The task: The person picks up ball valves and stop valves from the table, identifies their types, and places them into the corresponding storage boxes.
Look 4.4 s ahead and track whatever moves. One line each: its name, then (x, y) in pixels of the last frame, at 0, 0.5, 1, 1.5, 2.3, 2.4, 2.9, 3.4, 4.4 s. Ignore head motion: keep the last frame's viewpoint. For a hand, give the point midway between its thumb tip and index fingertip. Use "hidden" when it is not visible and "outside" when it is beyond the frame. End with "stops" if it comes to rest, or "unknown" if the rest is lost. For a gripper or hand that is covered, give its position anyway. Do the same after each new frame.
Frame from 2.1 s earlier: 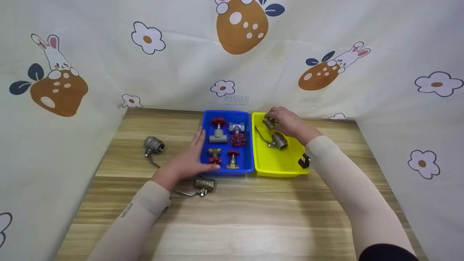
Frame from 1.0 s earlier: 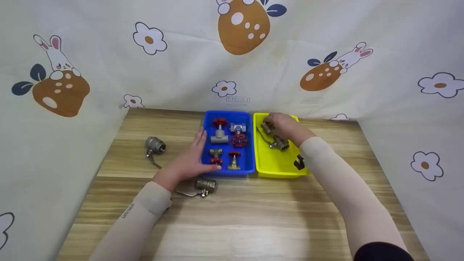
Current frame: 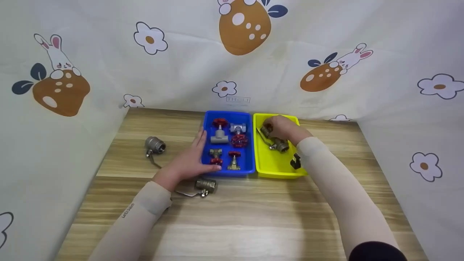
right hand: (262, 135) (265, 131) (274, 130) (287, 134) (295, 148) (295, 150) (295, 157) unknown

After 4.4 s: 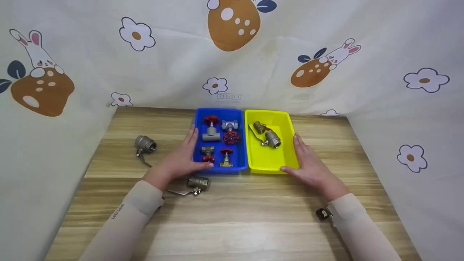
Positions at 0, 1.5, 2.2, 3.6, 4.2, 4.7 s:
large silver lever ball valve: (145, 145) (146, 142) (147, 142) (152, 144) (154, 139) (158, 137)
left hand: (202, 148) (147, 140) (147, 145) (153, 150) (155, 145) (161, 142)

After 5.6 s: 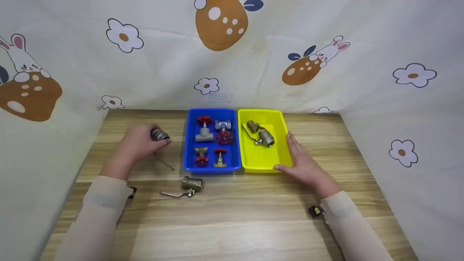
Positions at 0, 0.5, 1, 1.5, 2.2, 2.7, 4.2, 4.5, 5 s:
large silver lever ball valve: (158, 135) (165, 133) (175, 130) (187, 129) (204, 128) (220, 127) (258, 125) (264, 127) (272, 130)
left hand: (163, 141) (169, 136) (179, 133) (190, 131) (207, 131) (223, 129) (261, 127) (266, 129) (273, 132)

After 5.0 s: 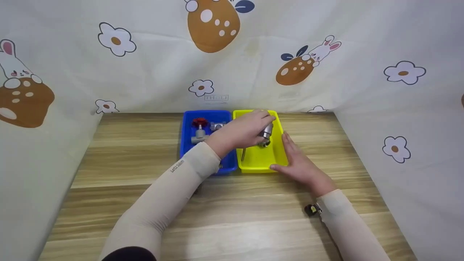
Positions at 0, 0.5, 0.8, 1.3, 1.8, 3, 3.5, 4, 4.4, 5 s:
large silver lever ball valve: (267, 130) (271, 134) (270, 138) (270, 144) (270, 150) stops
left hand: (269, 132) (272, 135) (271, 139) (272, 144) (273, 149) (271, 151) (272, 152) (267, 155) stops

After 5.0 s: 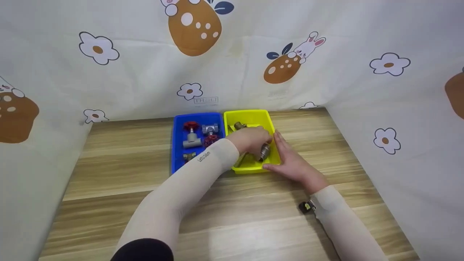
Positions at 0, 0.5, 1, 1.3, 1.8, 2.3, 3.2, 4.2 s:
medium brass lever ball valve: hidden (184, 192) (184, 192) (184, 192) (184, 192) (185, 193) (187, 195) (194, 200)
left hand: (260, 154) (253, 146) (208, 157) (196, 175) (190, 195) (184, 199) (184, 200) (193, 207)

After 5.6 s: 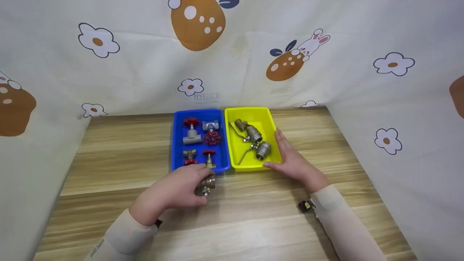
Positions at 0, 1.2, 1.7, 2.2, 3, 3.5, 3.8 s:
medium brass lever ball valve: (207, 183) (215, 160) (226, 148) (236, 139) (242, 130) (241, 135) (241, 136)
left hand: (208, 189) (218, 165) (229, 152) (239, 146) (245, 135) stops

